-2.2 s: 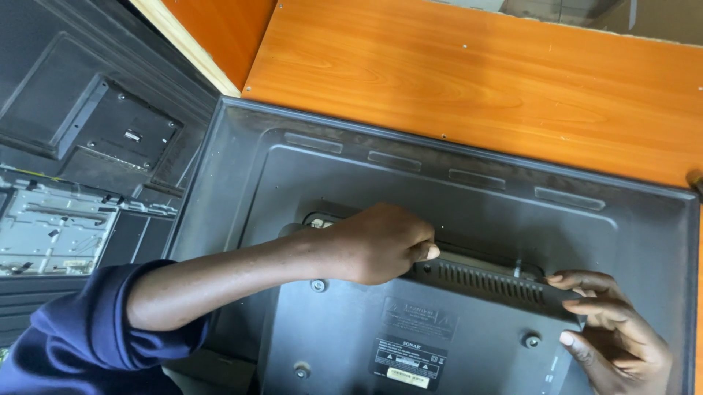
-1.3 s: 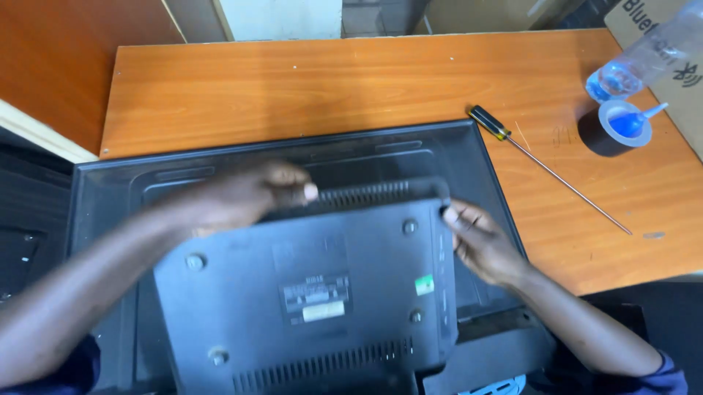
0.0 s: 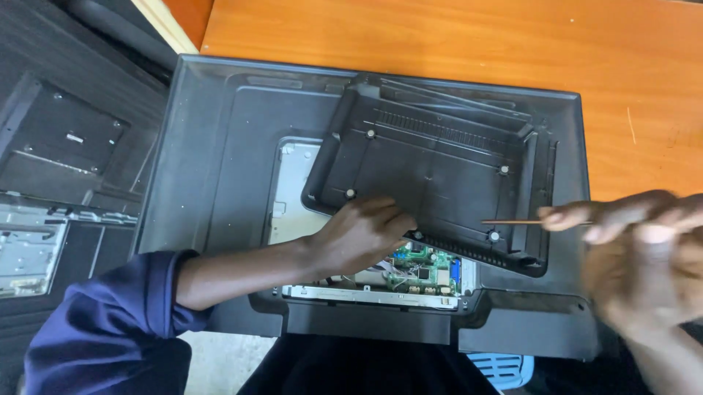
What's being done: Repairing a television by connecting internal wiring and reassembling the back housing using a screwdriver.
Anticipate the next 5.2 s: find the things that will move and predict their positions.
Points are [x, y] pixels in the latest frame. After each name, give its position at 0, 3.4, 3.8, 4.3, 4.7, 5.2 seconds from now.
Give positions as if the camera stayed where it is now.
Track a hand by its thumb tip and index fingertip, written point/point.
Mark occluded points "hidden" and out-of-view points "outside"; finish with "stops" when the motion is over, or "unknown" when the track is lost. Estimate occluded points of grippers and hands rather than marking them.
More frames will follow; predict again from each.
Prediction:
black plastic TV back cover: [431, 176] [36, 136] [286, 151] [393, 202] [391, 223] [375, 223]
long screwdriver with black and yellow handle: [599, 223] [634, 218] [660, 181] stops
left hand: [403, 233]/[407, 230] outside [132, 52]/outside [373, 112]/[377, 111] [394, 136]/[403, 135] [348, 170]/[351, 141]
right hand: [659, 232]/[641, 227] [378, 178]/[377, 170] [636, 232]/[644, 239] [570, 258]/[550, 219] [498, 268]/[495, 233] [468, 270]/[491, 255]

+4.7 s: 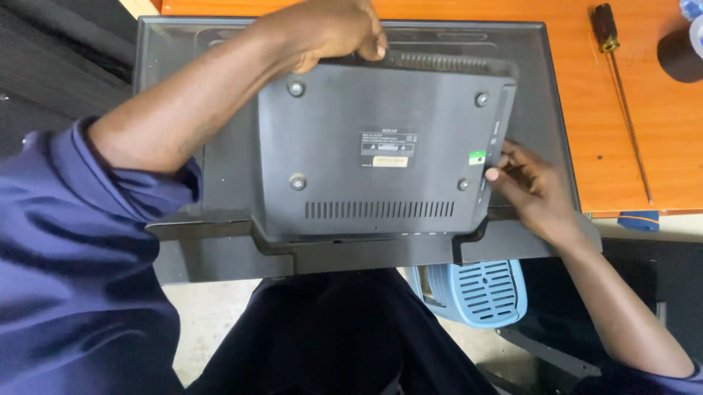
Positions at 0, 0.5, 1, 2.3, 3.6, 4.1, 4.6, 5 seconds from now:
black plastic TV back cover: [384, 148] [369, 156] [366, 156] [289, 135] [210, 138] [317, 128] [391, 132] [405, 137]
left hand: [378, 53]/[386, 54] [337, 96]/[335, 68] [292, 238]/[260, 174] [227, 296]/[197, 212] [178, 245]/[191, 216] [219, 285]/[204, 212] [408, 164]/[413, 96] [479, 130]/[468, 70]
right hand: [492, 172]/[485, 143] [462, 193]/[481, 174] [473, 200]/[473, 170] [284, 239]/[244, 164] [243, 222]/[249, 160] [321, 218]/[319, 168] [461, 216]/[490, 171] [470, 215]/[487, 176]

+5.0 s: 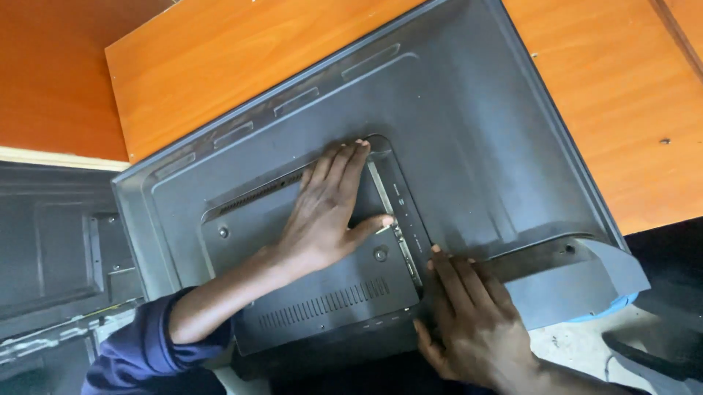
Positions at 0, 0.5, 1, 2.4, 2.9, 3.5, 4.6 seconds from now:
long screwdriver with black and yellow handle: [679, 33] hidden hidden [688, 33] outside outside [659, 273]
small screw: [665, 142] [665, 142] [665, 142] [665, 142] [665, 142] [693, 156] [428, 296]
left hand: [393, 221]/[364, 146] [392, 226]/[368, 145] [394, 221]/[360, 142] [406, 365]/[435, 316] [409, 376]/[440, 328] [398, 384]/[419, 345] [419, 349]/[424, 332]
right hand: [414, 323]/[427, 267] [412, 354]/[426, 264] [420, 366]/[424, 264] [693, 126]/outside outside outside [507, 364]/[523, 357]

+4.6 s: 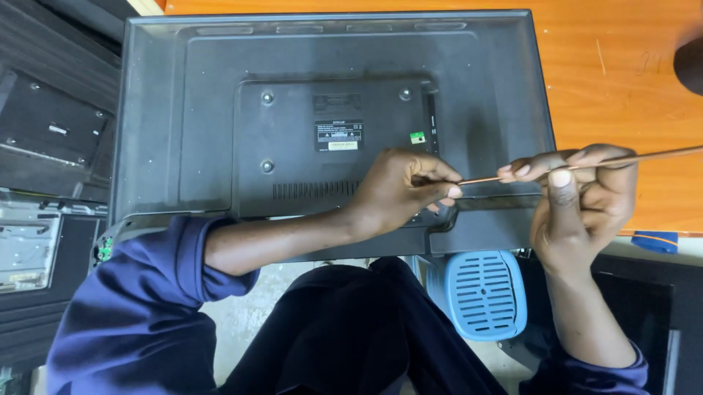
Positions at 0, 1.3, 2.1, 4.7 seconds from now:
long screwdriver with black and yellow handle: [637, 158] [599, 176] [598, 227] hidden
left hand: [462, 193]/[466, 187] [421, 204]/[430, 195] [423, 205]/[432, 197] [476, 212]/[473, 218]
right hand: [558, 170]/[571, 165] [475, 202]/[480, 200] [474, 220]/[468, 207] unknown

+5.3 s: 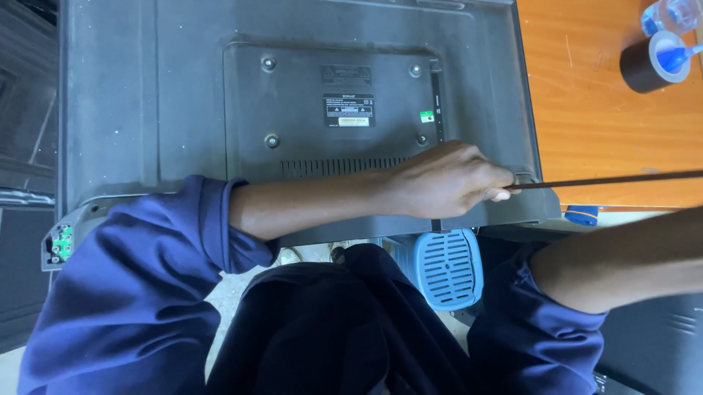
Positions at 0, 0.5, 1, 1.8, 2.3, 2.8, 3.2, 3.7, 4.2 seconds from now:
long screwdriver with black and yellow handle: hidden [647, 127] [646, 167] [644, 179] [642, 161] [620, 172] [537, 154] [418, 137] [314, 158]
left hand: [500, 193]/[506, 199] [502, 182]/[488, 194] [512, 195]/[504, 190] [506, 197]/[514, 197] [490, 173]/[509, 167] [440, 200]/[460, 185] [415, 175]/[418, 175] [270, 202]/[269, 152] [200, 227]/[210, 207]

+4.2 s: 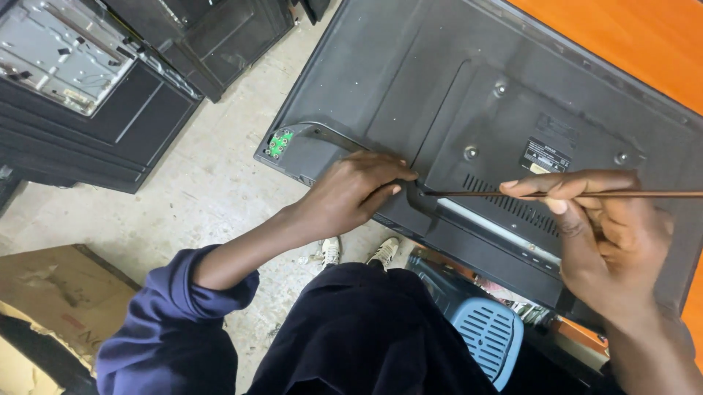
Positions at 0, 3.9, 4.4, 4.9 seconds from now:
long screwdriver with black and yellow handle: [615, 194] hidden hidden outside
left hand: [397, 186]/[414, 176] [306, 196]/[323, 203] [251, 151]/[275, 145] [291, 87]/[297, 92]

